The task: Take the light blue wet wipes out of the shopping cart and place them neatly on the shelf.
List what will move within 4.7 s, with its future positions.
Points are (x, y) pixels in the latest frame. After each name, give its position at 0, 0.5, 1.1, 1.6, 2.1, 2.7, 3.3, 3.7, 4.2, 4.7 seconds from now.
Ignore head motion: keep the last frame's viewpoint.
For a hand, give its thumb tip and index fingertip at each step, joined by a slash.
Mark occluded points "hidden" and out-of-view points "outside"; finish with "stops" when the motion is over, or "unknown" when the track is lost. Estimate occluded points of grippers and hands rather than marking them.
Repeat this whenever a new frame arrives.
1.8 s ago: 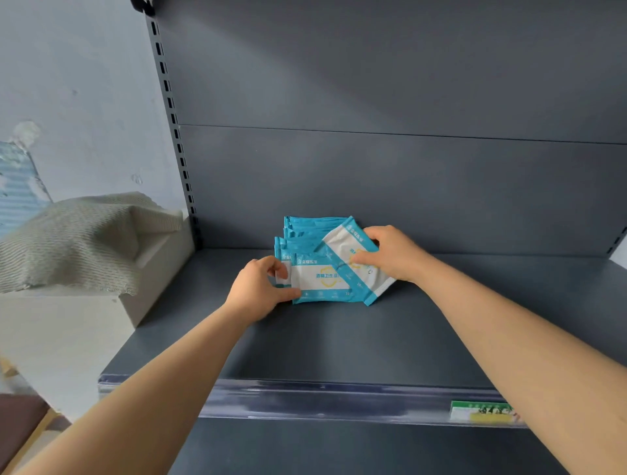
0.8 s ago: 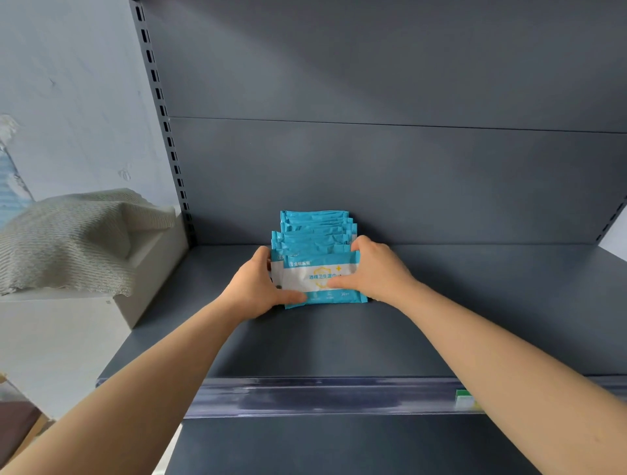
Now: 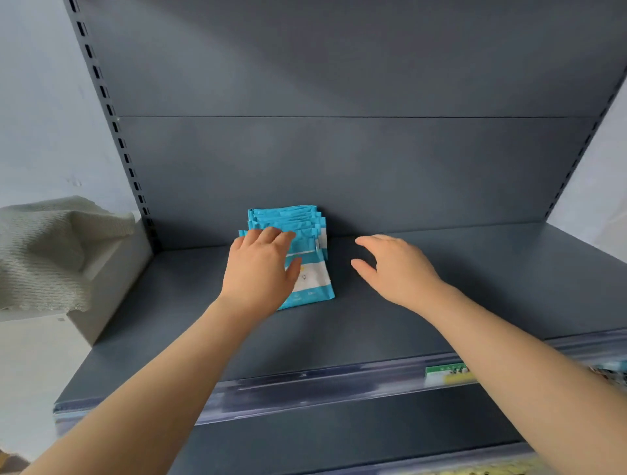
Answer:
left hand: (299, 257)/(291, 234) (527, 305)/(503, 300) outside outside outside (612, 349)/(601, 344) (615, 366)/(603, 359) (613, 346)/(613, 349) (608, 356)/(601, 354) (602, 359)/(592, 357)
right hand: (354, 257)/(357, 240) (580, 295)/(574, 267) outside outside outside outside outside outside outside outside

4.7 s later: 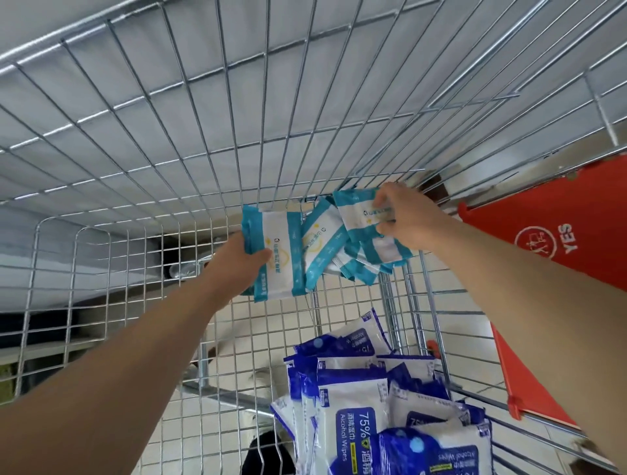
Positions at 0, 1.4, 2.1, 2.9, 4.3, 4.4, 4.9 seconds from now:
light blue wet wipe packs: (274, 254) (236, 267) (111, 233) hidden hidden hidden hidden
light blue wet wipe packs: (322, 237) (316, 244) (272, 167) hidden hidden hidden hidden
left hand: (270, 248)/(265, 238) (232, 262)/(231, 253) (76, 215)/(30, 187) unknown
right hand: (381, 227)/(377, 203) (303, 242)/(332, 208) (285, 143)/(304, 131) unknown

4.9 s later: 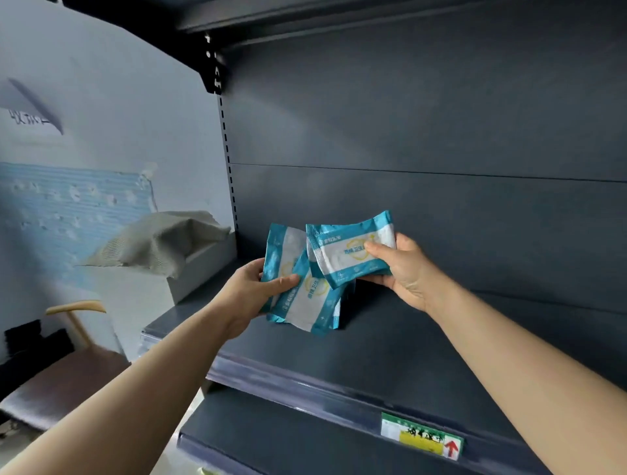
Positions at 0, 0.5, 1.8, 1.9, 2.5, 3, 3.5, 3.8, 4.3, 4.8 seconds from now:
light blue wet wipe packs: (302, 282) (313, 298) (289, 293) (287, 292) (282, 303) (273, 296) (269, 289) (295, 292) stops
light blue wet wipe packs: (353, 249) (380, 267) (342, 303) (335, 310) (326, 319) (309, 323) (294, 322) stops
left hand: (299, 274)/(291, 267) (296, 300)/(291, 280) (289, 293)/(284, 286) (288, 291)/(284, 285) (279, 304)/(276, 292) (283, 319)/(276, 302) (270, 318)/(270, 305) (273, 298)/(276, 306) (271, 285)/(279, 292) (269, 320)/(278, 295)
right hand: (363, 243)/(360, 236) (390, 261)/(387, 254) (350, 299)/(355, 294) (342, 306)/(347, 301) (344, 308)/(355, 316) (316, 331)/(345, 301) (305, 325)/(331, 311) (304, 329)/(321, 306) (309, 328)/(332, 312) (304, 331)/(324, 309)

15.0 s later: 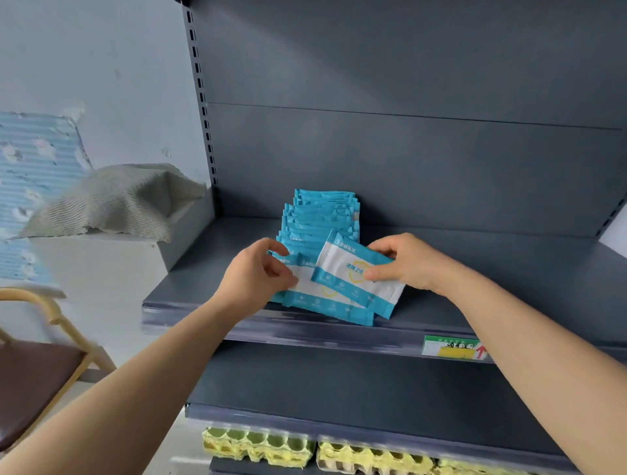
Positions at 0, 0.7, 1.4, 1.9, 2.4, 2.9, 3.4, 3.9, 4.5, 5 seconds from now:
light blue wet wipe packs: (285, 286) (277, 277) (272, 276) (272, 276) hidden hidden hidden hidden hidden hidden
light blue wet wipe packs: (351, 280) (326, 279) (319, 291) (326, 292) hidden hidden hidden hidden hidden hidden
left hand: (295, 282)/(287, 261) (298, 281)/(283, 270) (289, 272)/(280, 250) (508, 338)/(498, 327) outside outside outside outside outside outside
right hand: (360, 276)/(355, 262) (327, 280)/(347, 240) (345, 286)/(363, 260) (572, 346)/(568, 325) outside outside outside outside outside outside

